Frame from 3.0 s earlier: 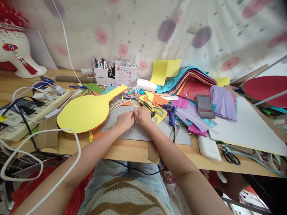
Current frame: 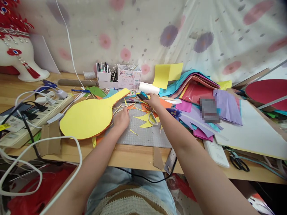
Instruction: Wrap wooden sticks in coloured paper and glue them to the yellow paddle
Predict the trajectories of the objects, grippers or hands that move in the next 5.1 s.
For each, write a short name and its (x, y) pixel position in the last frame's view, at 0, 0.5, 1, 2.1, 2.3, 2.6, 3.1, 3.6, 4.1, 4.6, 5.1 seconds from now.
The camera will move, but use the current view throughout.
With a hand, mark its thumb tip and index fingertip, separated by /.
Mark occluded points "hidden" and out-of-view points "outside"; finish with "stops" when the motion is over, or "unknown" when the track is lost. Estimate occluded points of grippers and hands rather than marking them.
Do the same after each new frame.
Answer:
white-handled scissors: (152, 116) (151, 116) (154, 112) (144, 120) stops
thin wooden stick: (126, 105) (132, 112) (130, 107) (139, 115) stops
left hand: (128, 111)/(127, 111) (132, 113)/(131, 113) (129, 109)/(130, 111) (136, 116)/(138, 116) (135, 116)/(138, 115) (136, 117)/(138, 115) (137, 118)/(139, 117) (138, 117)/(138, 115) (136, 120)/(139, 120) (138, 118)/(141, 115) (137, 118)/(141, 116)
right hand: (145, 99)/(148, 94) (152, 120)/(158, 117) (151, 120)/(154, 113) (142, 122)/(144, 121) (142, 122)/(144, 121) (143, 122)/(143, 119) (142, 122)/(143, 119) (144, 121)/(144, 117) (143, 122)/(143, 116) stops

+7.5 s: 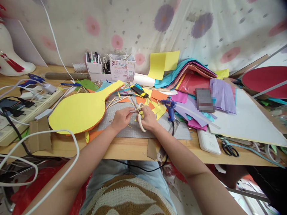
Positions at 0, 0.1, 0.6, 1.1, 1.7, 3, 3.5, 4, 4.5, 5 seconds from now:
white-handled scissors: (139, 113) (139, 114) (139, 113) (138, 115) (146, 112) (145, 122) stops
thin wooden stick: (135, 110) (135, 110) (135, 109) (135, 111) (130, 106) (136, 116) (137, 115) (138, 114) (139, 113) (137, 111)
left hand: (131, 112)/(135, 111) (131, 112)/(135, 111) (132, 110)/(134, 110) (133, 112)/(135, 111) (128, 106)/(128, 107) (135, 117)/(134, 118) (138, 110)/(138, 113) (137, 114)/(137, 117) (139, 113)/(137, 115) (134, 112)/(135, 112)
right hand: (138, 116)/(138, 112) (138, 116)/(138, 113) (138, 115)/(139, 112) (138, 118)/(140, 115) (146, 114)/(149, 109) (131, 119)/(136, 119) (137, 103)/(138, 113) (139, 106)/(138, 116) (140, 104)/(140, 114) (141, 105)/(141, 111)

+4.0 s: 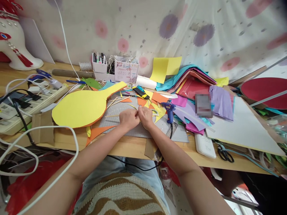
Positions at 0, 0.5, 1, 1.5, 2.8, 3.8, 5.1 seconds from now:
white-handled scissors: (145, 121) (145, 121) (145, 121) (145, 121) (145, 121) (143, 111) (140, 112)
thin wooden stick: (139, 114) (139, 114) (137, 111) (138, 110) (135, 106) (128, 100) (131, 106)
left hand: (138, 114)/(137, 117) (139, 113)/(138, 115) (135, 111)/(136, 112) (134, 111)/(133, 113) (132, 107)/(130, 110) (126, 102)/(126, 102) (130, 107)/(131, 109)
right hand: (140, 107)/(138, 116) (141, 104)/(141, 114) (142, 105)/(141, 111) (141, 107)/(142, 113) (138, 106)/(138, 103) (140, 115)/(145, 111) (134, 117)/(141, 117)

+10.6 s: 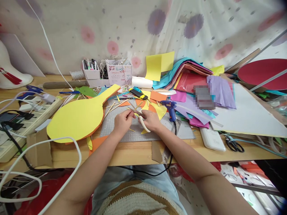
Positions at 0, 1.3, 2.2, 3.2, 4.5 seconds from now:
white-handled scissors: (140, 116) (141, 118) (147, 118) (149, 121) (149, 121)
yellow, black and blue utility knife: (139, 93) (139, 93) (139, 93) (139, 93) (142, 100)
thin wooden stick: (135, 110) (137, 109) (126, 110) (131, 109) (125, 102)
left hand: (133, 113)/(136, 116) (133, 114)/(134, 114) (125, 111)/(125, 113) (127, 113)/(128, 115) (122, 106)/(123, 106)
right hand: (140, 118)/(143, 119) (139, 120)/(142, 121) (146, 119)/(150, 114) (133, 103)/(133, 105) (144, 103)/(140, 98)

